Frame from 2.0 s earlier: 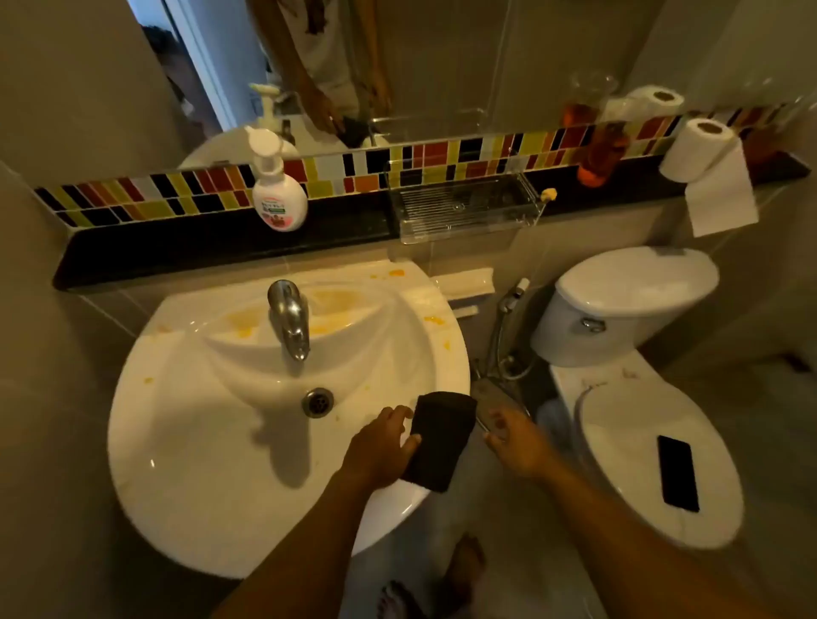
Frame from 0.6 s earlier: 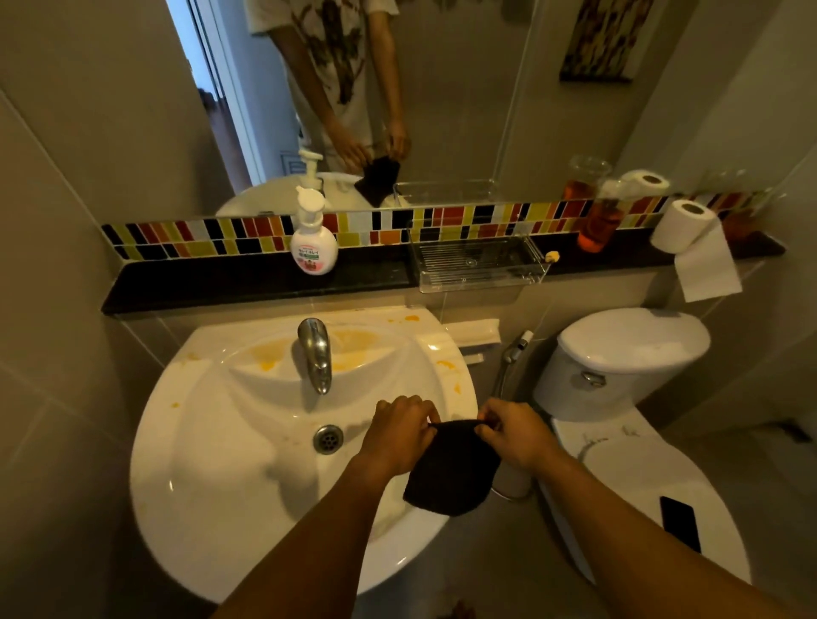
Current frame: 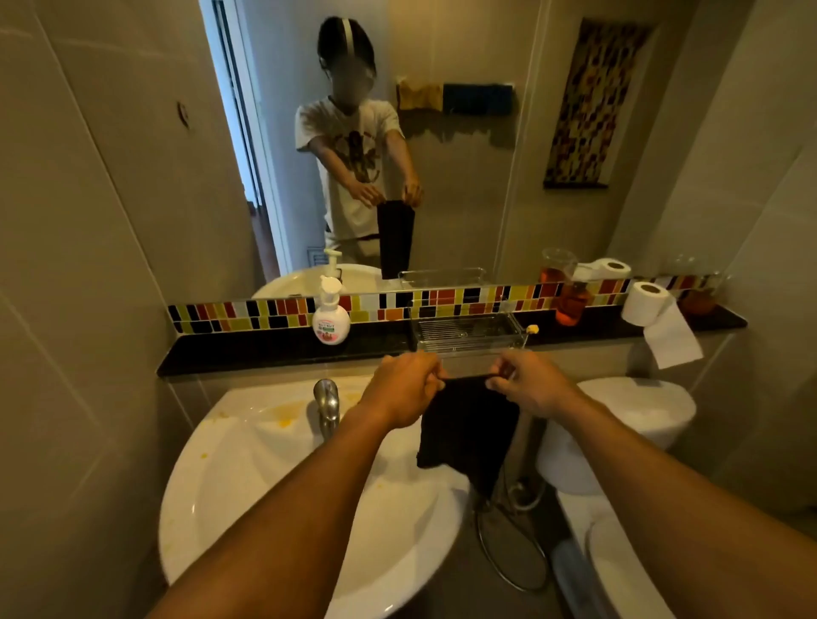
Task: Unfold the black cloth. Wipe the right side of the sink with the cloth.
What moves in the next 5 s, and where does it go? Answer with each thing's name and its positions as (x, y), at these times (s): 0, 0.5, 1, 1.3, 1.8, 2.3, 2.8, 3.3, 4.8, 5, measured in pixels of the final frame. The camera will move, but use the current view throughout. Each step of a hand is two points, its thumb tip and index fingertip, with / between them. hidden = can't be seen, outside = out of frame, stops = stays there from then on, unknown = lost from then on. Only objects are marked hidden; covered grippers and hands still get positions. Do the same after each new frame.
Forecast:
black cloth: (468, 428) (513, 459) (522, 521) (497, 566) (428, 506) (426, 519) (420, 508) (423, 444) (411, 407) (420, 423)
left hand: (440, 376)/(445, 379) (495, 392)/(495, 367) (427, 483)/(432, 472) (400, 509)/(405, 503) (388, 456)/(393, 455) (388, 422)/(388, 413) (351, 397)/(337, 378) (341, 394)/(330, 384) stops
right hand: (489, 383)/(491, 380) (557, 332)/(558, 327) (622, 491)/(629, 488) (588, 552)/(592, 544) (521, 477)/(523, 476) (467, 474)/(478, 458) (428, 498)/(452, 465) (428, 425)/(439, 403) (399, 403)/(393, 383) (425, 418)/(424, 397)

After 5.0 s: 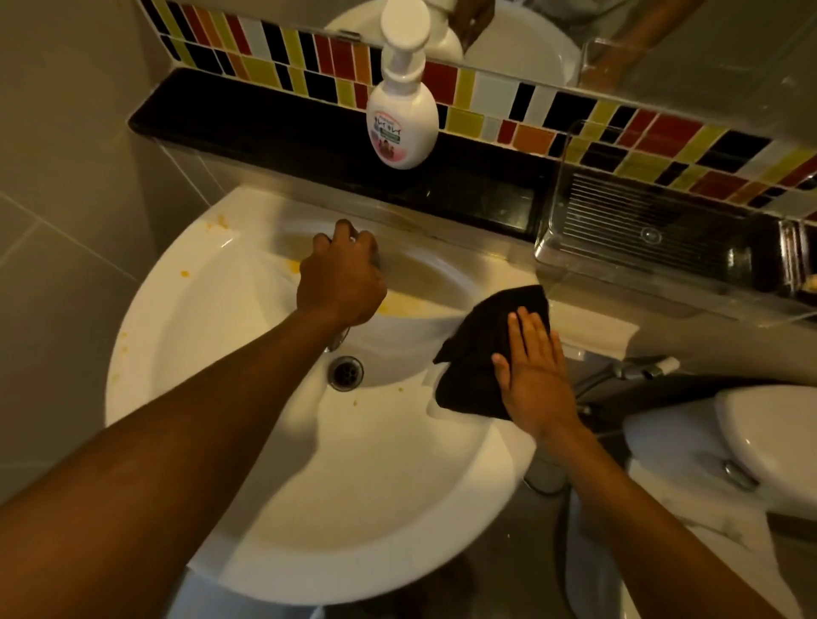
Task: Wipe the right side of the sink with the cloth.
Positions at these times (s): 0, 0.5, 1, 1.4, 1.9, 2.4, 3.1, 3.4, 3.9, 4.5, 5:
black cloth: (488, 355) (480, 302) (461, 297) (441, 305) (434, 318) (430, 319) (436, 301) (432, 308) (473, 433) (465, 324) (415, 304)
right hand: (498, 353)/(514, 315) (450, 292)/(438, 254) (381, 280)/(398, 240) (417, 327)/(415, 288) (362, 314)/(377, 286) (346, 314)/(376, 282) (385, 278)/(397, 237) (447, 288)/(463, 250) (492, 448)/(530, 421) (445, 286)/(446, 251) (398, 277)/(393, 240)

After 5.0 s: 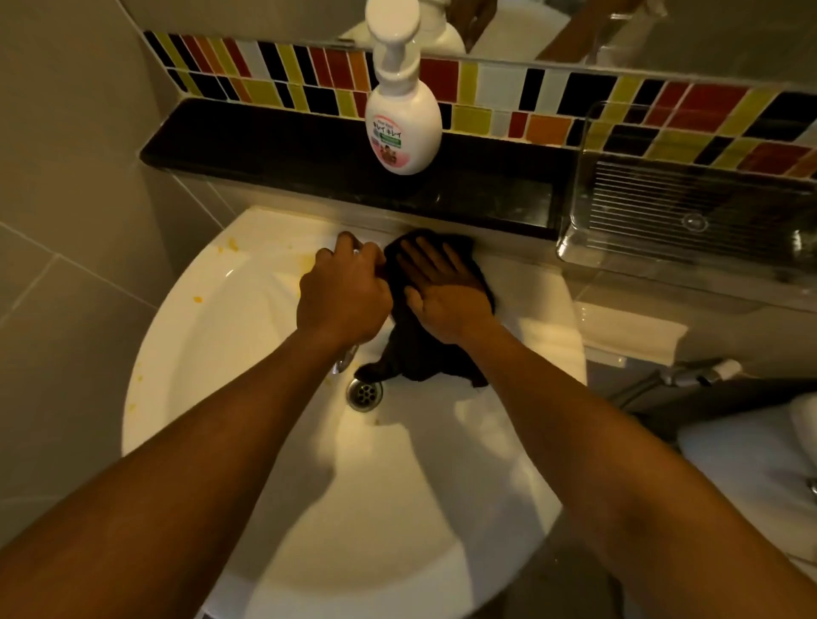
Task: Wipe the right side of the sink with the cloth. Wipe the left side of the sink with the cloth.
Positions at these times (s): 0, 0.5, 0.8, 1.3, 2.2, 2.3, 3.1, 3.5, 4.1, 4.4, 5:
black cloth: (431, 316) (501, 386) (492, 470) (479, 552) (299, 538) (211, 563) (89, 534) (145, 482) (156, 391) (192, 334) (177, 324)
left hand: (378, 270)/(377, 259) (383, 278)/(376, 252) (439, 354)/(438, 294) (469, 553)/(462, 527) (182, 490)/(231, 471) (73, 533)/(133, 498) outside (41, 496)/(59, 467) (105, 444)/(117, 432) (136, 403)/(116, 388) (138, 393)/(118, 374)
right hand: (411, 289)/(404, 250) (520, 395)/(551, 352) (508, 495)/(543, 448) (525, 551)/(549, 501) (392, 432)/(383, 439) (308, 440)/(297, 443) (128, 449)/(141, 437) (103, 531)/(116, 465) (115, 389)/(126, 352) (151, 320)/(164, 288) (127, 339)/(140, 308)

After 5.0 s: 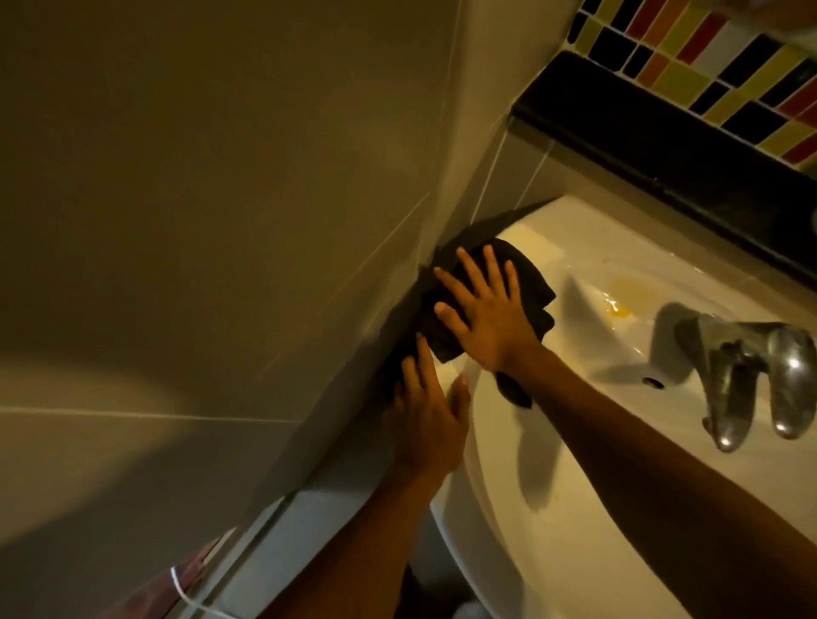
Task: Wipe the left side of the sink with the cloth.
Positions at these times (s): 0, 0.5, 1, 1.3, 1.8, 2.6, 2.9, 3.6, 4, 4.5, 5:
black cloth: (492, 306) (552, 247) (568, 260) (608, 310) (611, 310) (615, 321) (623, 320) (598, 293) (569, 275) (525, 283) (501, 315)
right hand: (441, 303)/(442, 269) (543, 230)/(567, 208) (582, 244)/(599, 214) (602, 341)/(655, 310) (604, 315)/(651, 295) (598, 290)/(641, 276) (679, 285)/(668, 282) (543, 236)/(555, 212) (559, 234)/(568, 205) (478, 284)/(469, 257) (440, 324)/(424, 305)

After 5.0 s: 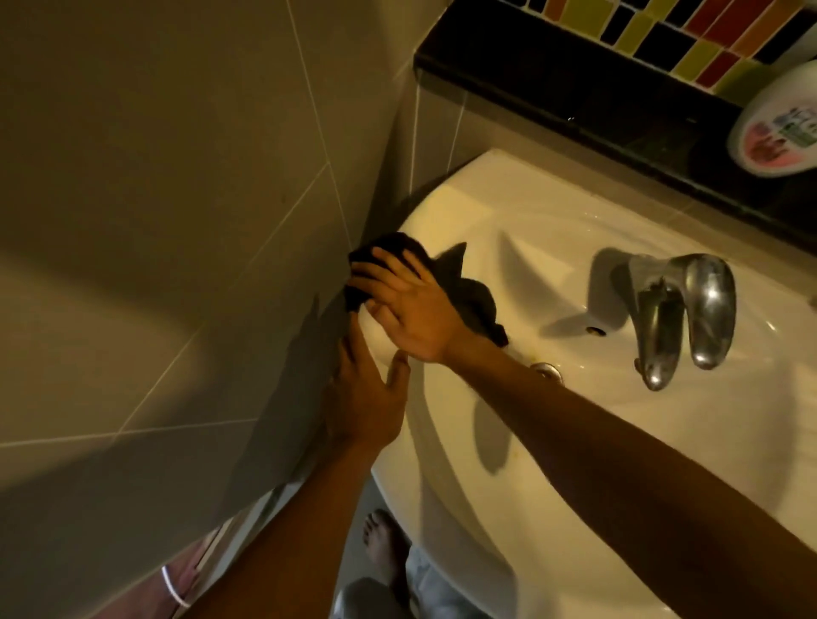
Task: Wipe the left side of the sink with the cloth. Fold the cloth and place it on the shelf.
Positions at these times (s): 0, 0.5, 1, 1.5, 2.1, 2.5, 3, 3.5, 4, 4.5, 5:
black cloth: (431, 283) (525, 246) (569, 326) (569, 420) (700, 565) outside hidden hidden hidden hidden outside
left hand: (405, 351)/(351, 312) (405, 353)/(349, 313) (402, 354)/(346, 317) (433, 357)/(399, 307) (643, 460)/(632, 457) outside unknown
right hand: (368, 300)/(353, 283) (534, 222)/(563, 191) (548, 355)/(597, 302) (580, 371)/(579, 372) (696, 510)/(698, 491) outside unknown

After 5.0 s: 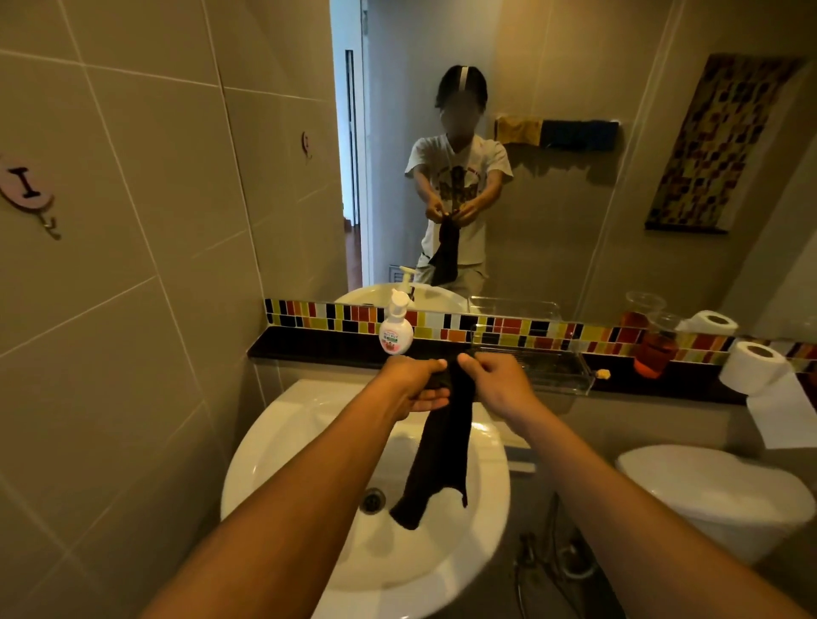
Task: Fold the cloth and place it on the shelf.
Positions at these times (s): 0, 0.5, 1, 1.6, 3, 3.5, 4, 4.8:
black cloth: (442, 444) (433, 438) (462, 429) (455, 411) (447, 512) (443, 513) (439, 495) (439, 462)
left hand: (446, 363)/(439, 369) (422, 363)/(427, 370) (419, 391)/(425, 381) (424, 344)/(430, 342) (435, 499)/(415, 472) (412, 488)/(401, 478) (407, 478)/(408, 465) (395, 435)/(396, 425)
right hand: (461, 355)/(452, 373) (439, 392)/(427, 375) (461, 339)/(446, 338) (500, 343)/(492, 353) (477, 474)/(467, 467) (475, 473)/(472, 465) (471, 479)/(466, 469) (472, 434)/(470, 434)

